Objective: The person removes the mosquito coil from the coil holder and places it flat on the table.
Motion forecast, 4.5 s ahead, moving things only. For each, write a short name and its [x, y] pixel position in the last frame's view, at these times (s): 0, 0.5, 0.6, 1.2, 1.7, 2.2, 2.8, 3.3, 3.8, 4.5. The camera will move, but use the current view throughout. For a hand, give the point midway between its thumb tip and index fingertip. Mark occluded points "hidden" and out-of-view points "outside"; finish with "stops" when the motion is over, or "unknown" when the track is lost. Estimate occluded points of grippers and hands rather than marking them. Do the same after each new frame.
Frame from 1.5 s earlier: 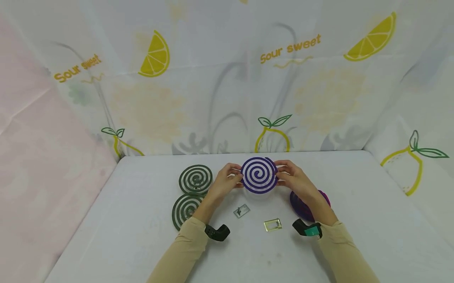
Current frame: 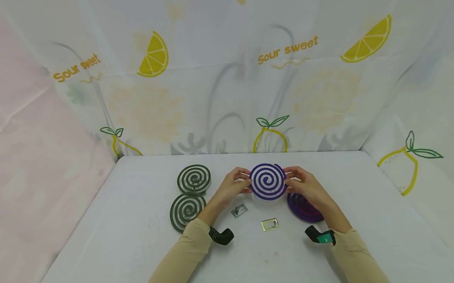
purple mosquito coil: [268, 181] [271, 183] [272, 183] [274, 184] [277, 184] [281, 185] [286, 185] [288, 186] [290, 187] [295, 189]
left hand: [248, 178] [251, 180] [251, 180] [254, 181] [257, 181] [261, 181] [265, 182] [268, 182] [271, 184] [275, 185]
right hand: [281, 176] [285, 178] [286, 179] [288, 179] [291, 180] [294, 180] [298, 181] [302, 181] [303, 182] [309, 182]

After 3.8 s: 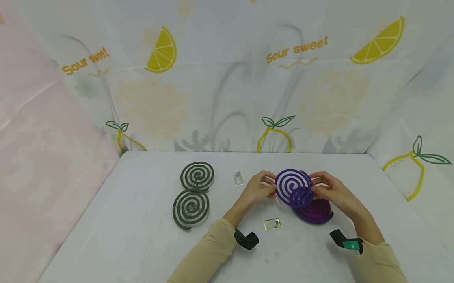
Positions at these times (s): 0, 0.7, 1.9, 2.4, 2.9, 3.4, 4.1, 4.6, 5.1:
purple mosquito coil: [294, 188] [299, 190] [305, 197] [307, 200] [308, 202] stops
left hand: [274, 184] [279, 185] [284, 192] [287, 195] [288, 197] stops
right hand: [307, 184] [313, 184] [318, 191] [319, 193] [320, 194] [321, 196] stops

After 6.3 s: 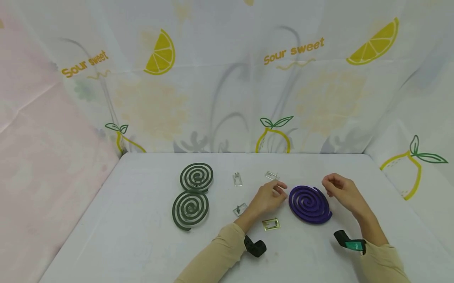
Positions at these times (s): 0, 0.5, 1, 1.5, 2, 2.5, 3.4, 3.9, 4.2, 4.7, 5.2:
left hand: [283, 193] [276, 187] [272, 185] [269, 184] [263, 180] [253, 177] [233, 178] [224, 177] [217, 177] [202, 177] [190, 179]
right hand: [319, 183] [309, 183] [301, 184] [292, 184] [288, 185] [283, 187] [269, 190] [263, 192] [259, 193] [251, 193] [241, 195]

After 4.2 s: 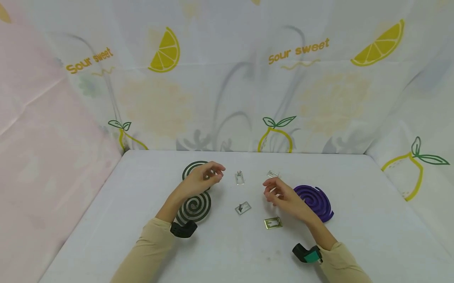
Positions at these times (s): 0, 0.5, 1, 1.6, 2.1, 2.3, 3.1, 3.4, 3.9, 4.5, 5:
left hand: [220, 175] [205, 175] [193, 177] [187, 179] [179, 186] [177, 190] stops
right hand: [261, 192] [253, 192] [244, 193] [235, 196] [224, 198] [223, 198] [211, 203] [206, 204] [202, 202] [202, 201] [204, 199]

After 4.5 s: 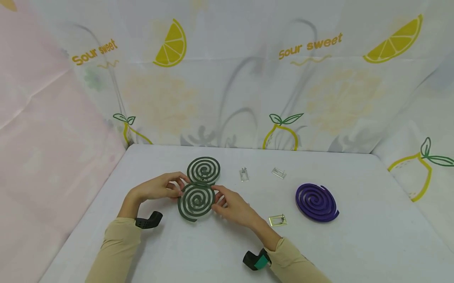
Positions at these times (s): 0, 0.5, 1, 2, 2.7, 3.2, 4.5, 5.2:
green mosquito coil: [196, 200] [199, 199] [205, 197] [212, 195] [218, 192] [221, 191] [238, 187] [245, 185]
left hand: [181, 190] [183, 189] [187, 188] [194, 187] [199, 184] [204, 184] [219, 180] [227, 177]
right hand: [207, 198] [209, 196] [216, 192] [222, 190] [228, 185] [232, 184] [250, 182] [257, 179]

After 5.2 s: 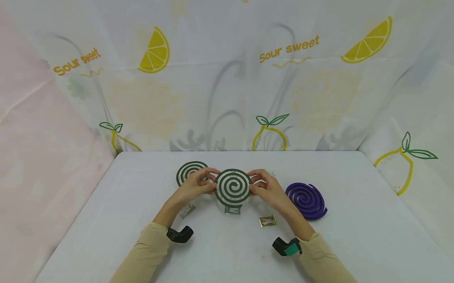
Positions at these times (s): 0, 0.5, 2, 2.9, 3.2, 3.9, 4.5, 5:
green mosquito coil: [233, 187] [238, 189] [250, 187] [258, 188] [260, 187] [269, 187] [275, 187] [281, 190]
left hand: [214, 180] [219, 181] [231, 180] [239, 181] [241, 181] [250, 182] [257, 182] [263, 184]
right hand: [244, 181] [250, 182] [261, 179] [268, 180] [272, 179] [280, 179] [287, 179] [293, 181]

